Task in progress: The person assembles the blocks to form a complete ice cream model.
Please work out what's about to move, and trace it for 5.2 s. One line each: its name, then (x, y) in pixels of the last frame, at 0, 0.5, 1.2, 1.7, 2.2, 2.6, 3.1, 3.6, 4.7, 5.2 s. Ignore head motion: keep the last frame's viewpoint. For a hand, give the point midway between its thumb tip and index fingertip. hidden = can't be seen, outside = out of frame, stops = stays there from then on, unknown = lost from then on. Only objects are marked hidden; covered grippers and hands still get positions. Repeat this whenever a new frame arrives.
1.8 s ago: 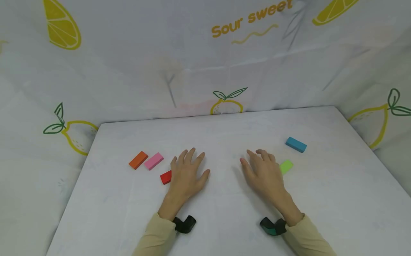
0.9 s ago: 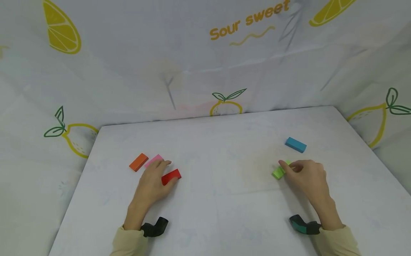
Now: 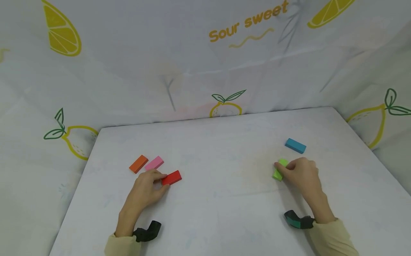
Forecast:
red block: (171, 178) (175, 175) (189, 166) (195, 163) (201, 161) (208, 162) (213, 164) (216, 167) stops
lime green block: (280, 169) (271, 172) (252, 178) (240, 181) (234, 183) (228, 184) (221, 186) stops
left hand: (171, 182) (175, 178) (189, 169) (195, 166) (201, 163) (208, 164) (213, 166) (215, 170) (217, 173) (217, 173)
right hand: (287, 174) (277, 177) (257, 181) (245, 184) (237, 186) (231, 187) (225, 190) stops

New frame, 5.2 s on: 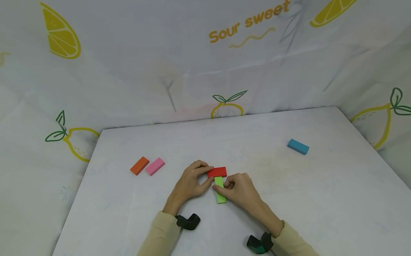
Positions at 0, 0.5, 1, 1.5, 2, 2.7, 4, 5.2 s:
blue block: (298, 146) (298, 146) (298, 146) (298, 146) (298, 146) (298, 146) (294, 148) (268, 152)
right hand: (223, 192) (225, 187) (249, 167) (279, 151) (299, 146) (308, 147) (301, 149) (274, 154)

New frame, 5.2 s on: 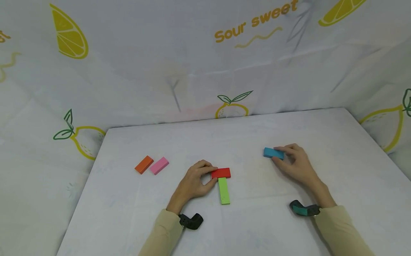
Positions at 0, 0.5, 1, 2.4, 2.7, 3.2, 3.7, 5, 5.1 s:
blue block: (274, 154) (257, 157) (245, 160) (231, 164) (231, 164) (230, 164) (227, 164) stops
right hand: (280, 155) (263, 159) (250, 162) (236, 166) (236, 166) (241, 163) (237, 165) stops

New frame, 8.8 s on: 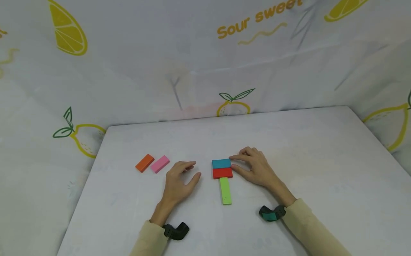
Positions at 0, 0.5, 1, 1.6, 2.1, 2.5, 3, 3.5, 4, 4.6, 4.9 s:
pink block: (160, 164) (160, 164) (160, 163) (160, 164) (162, 164) (167, 164) (173, 164) (184, 160) (195, 156) (202, 157) (204, 157)
left hand: (202, 169) (168, 164) (161, 166) (160, 167) (162, 167) (167, 168) (174, 168) (185, 162) (196, 158) (203, 158) (205, 158)

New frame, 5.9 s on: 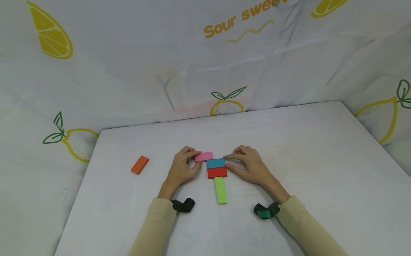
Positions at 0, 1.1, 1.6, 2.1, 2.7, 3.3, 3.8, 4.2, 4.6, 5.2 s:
pink block: (204, 156) (207, 156) (211, 156) stops
left hand: (205, 158) (203, 157) (208, 157) (209, 157) (209, 157) (210, 157) (210, 157) (208, 157) (197, 157) (169, 157)

